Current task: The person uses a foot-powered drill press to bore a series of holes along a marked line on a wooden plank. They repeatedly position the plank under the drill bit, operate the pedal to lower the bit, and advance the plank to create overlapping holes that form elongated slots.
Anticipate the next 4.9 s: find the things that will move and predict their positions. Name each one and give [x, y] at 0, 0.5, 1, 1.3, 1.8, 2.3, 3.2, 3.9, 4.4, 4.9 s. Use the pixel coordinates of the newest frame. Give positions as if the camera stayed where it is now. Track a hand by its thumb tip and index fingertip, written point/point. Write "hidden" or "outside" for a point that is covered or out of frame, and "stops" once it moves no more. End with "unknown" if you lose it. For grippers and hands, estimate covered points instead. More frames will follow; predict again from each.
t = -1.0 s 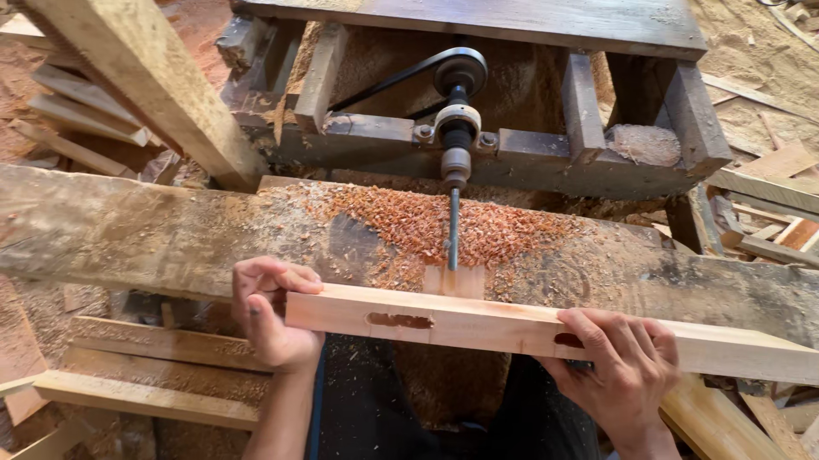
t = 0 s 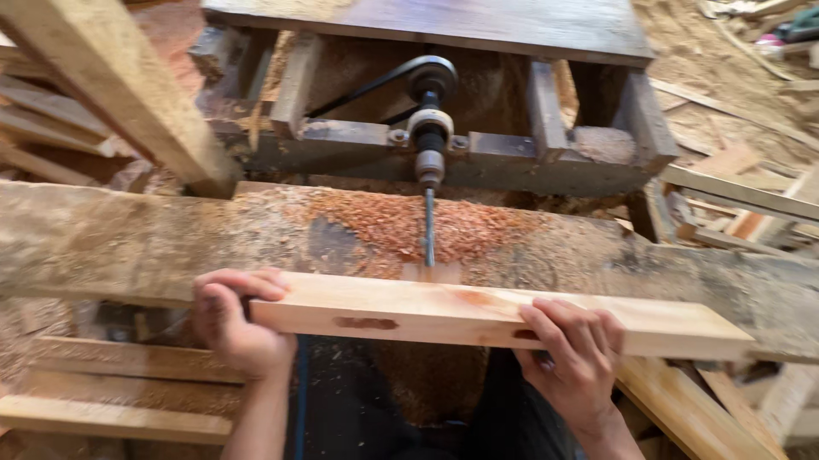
pale wooden plank with slots: [499, 319] [430, 311] [411, 301] [405, 308] [402, 313] [389, 316] [350, 299] [365, 278] [359, 297] [358, 306]
left hand: [202, 287]/[244, 287] [338, 293]/[318, 268] [367, 313]/[341, 274] [360, 338]/[341, 299] [376, 327]/[360, 289] [347, 310]/[349, 299] [335, 317]/[317, 284] [333, 303]/[307, 275] [314, 306]/[319, 275] [306, 305]/[322, 278]
right hand: [517, 337]/[533, 310] [536, 336]/[555, 314] [495, 335]/[519, 293] [481, 344]/[511, 315] [464, 324]/[498, 282] [476, 327]/[499, 305] [448, 324]/[491, 293] [445, 314]/[486, 277] [449, 329]/[490, 302] [457, 332]/[489, 306]

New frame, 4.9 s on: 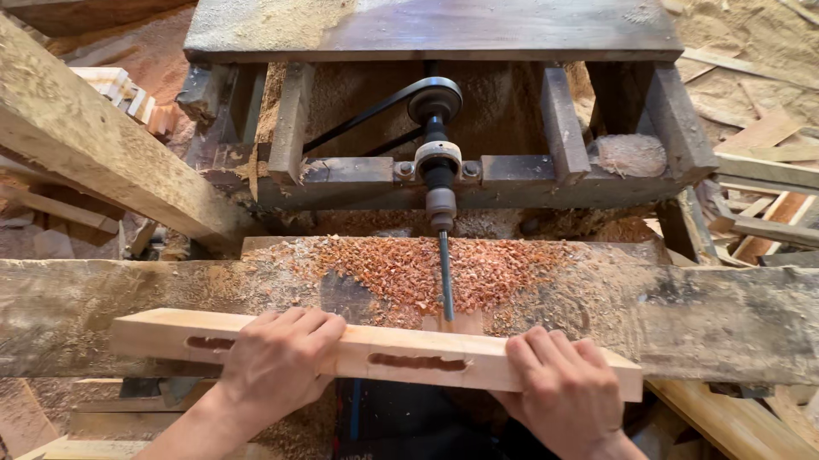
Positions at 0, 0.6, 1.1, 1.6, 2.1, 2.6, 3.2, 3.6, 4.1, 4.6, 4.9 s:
pale wooden plank with slots: [376, 354] [368, 359] [355, 359] [365, 358] [364, 361] [365, 364] [367, 366] [368, 353] [371, 326] [367, 325] [369, 318]
left hand: [323, 355]/[336, 326] [315, 363]/[334, 328] [325, 388]/[322, 337] [328, 384]/[320, 345] [325, 391]/[320, 350] [339, 387]/[321, 347] [343, 395]/[324, 360] [328, 372]/[323, 346] [349, 341]/[321, 330] [354, 345]/[336, 313] [347, 338]/[330, 317]
right hand: [481, 374]/[514, 345] [493, 387]/[510, 346] [472, 375]/[508, 336] [478, 364]/[507, 325] [479, 371]/[509, 331] [477, 367]/[507, 320] [480, 363]/[510, 318] [476, 358]/[515, 323] [466, 345]/[510, 314] [471, 337]/[513, 307] [467, 338]/[513, 309]

